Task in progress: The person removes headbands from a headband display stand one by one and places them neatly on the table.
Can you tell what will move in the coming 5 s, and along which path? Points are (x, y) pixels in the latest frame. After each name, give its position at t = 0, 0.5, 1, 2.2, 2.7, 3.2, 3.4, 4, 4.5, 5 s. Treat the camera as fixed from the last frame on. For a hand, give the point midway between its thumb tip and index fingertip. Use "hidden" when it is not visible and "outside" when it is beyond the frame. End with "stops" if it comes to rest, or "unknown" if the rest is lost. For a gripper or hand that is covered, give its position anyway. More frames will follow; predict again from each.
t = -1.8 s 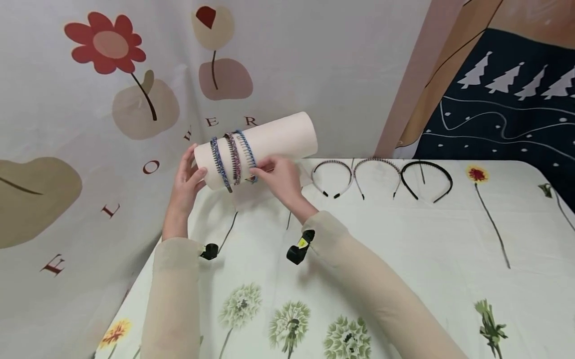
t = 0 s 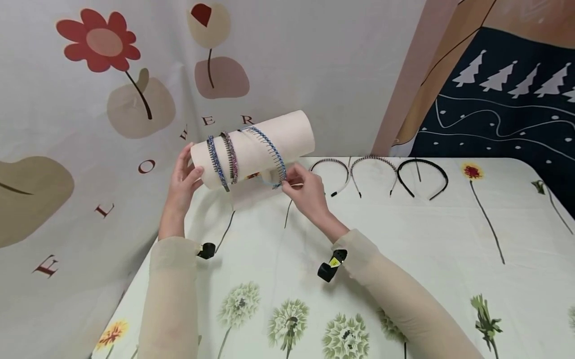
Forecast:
light blue beaded headband: (274, 153) (283, 152) (293, 149) (296, 166) (306, 169) (319, 168) (325, 167) (344, 166) (361, 164) (383, 158)
right hand: (276, 181) (285, 180) (293, 179) (314, 179) (327, 179) (339, 178) (346, 178) (363, 176) (380, 173) (404, 168)

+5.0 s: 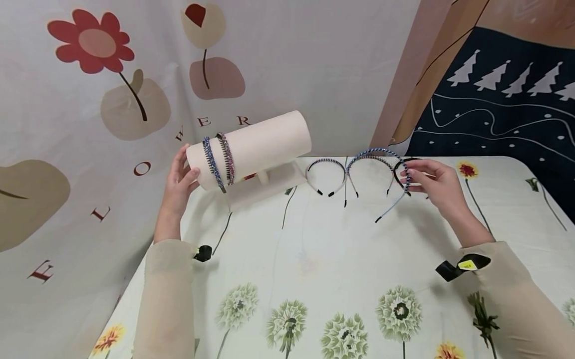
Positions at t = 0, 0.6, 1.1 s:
light blue beaded headband: (380, 158) (402, 151) (421, 148)
right hand: (400, 168) (423, 161) (442, 159)

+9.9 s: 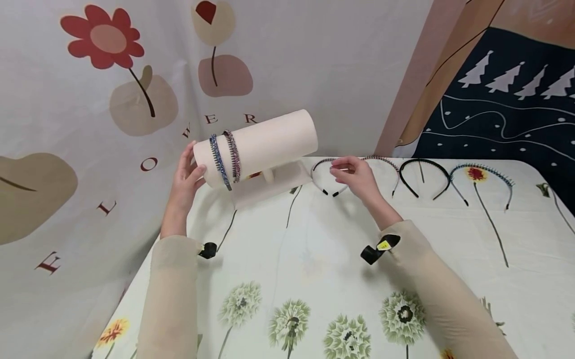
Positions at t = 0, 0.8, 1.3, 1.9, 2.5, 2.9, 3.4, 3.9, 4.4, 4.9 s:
dark headband with pink beads: (234, 156) (234, 156) (234, 156) (234, 156) (236, 154) (244, 152) (264, 146) (273, 145) (289, 144) (313, 143)
right hand: (325, 167) (279, 165) (247, 163) (230, 154) (229, 155) (242, 160) (265, 161) (275, 165) (290, 167) (317, 160)

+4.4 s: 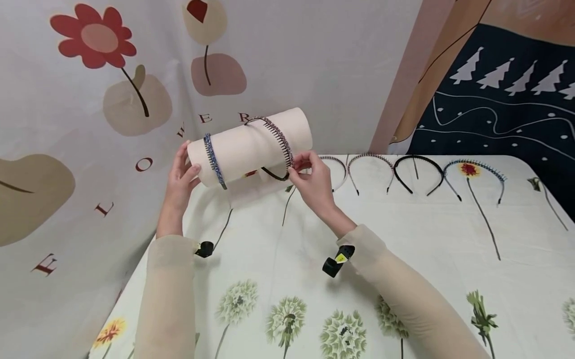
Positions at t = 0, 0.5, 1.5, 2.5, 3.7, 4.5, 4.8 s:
dark headband with pink beads: (283, 143) (307, 141) (319, 177) (326, 200) stops
right hand: (284, 165) (311, 158) (333, 178) (333, 195) (335, 190) (329, 182) (324, 179)

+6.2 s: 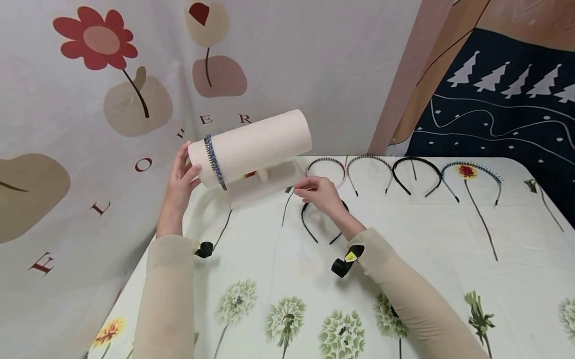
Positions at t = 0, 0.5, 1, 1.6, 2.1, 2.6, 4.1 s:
dark headband with blue beads: (213, 162) (213, 162) (213, 162) (220, 159) (244, 149) (271, 144) hidden
right hand: (286, 190) (262, 197) (229, 196) (221, 179) (239, 170) (269, 174) unknown

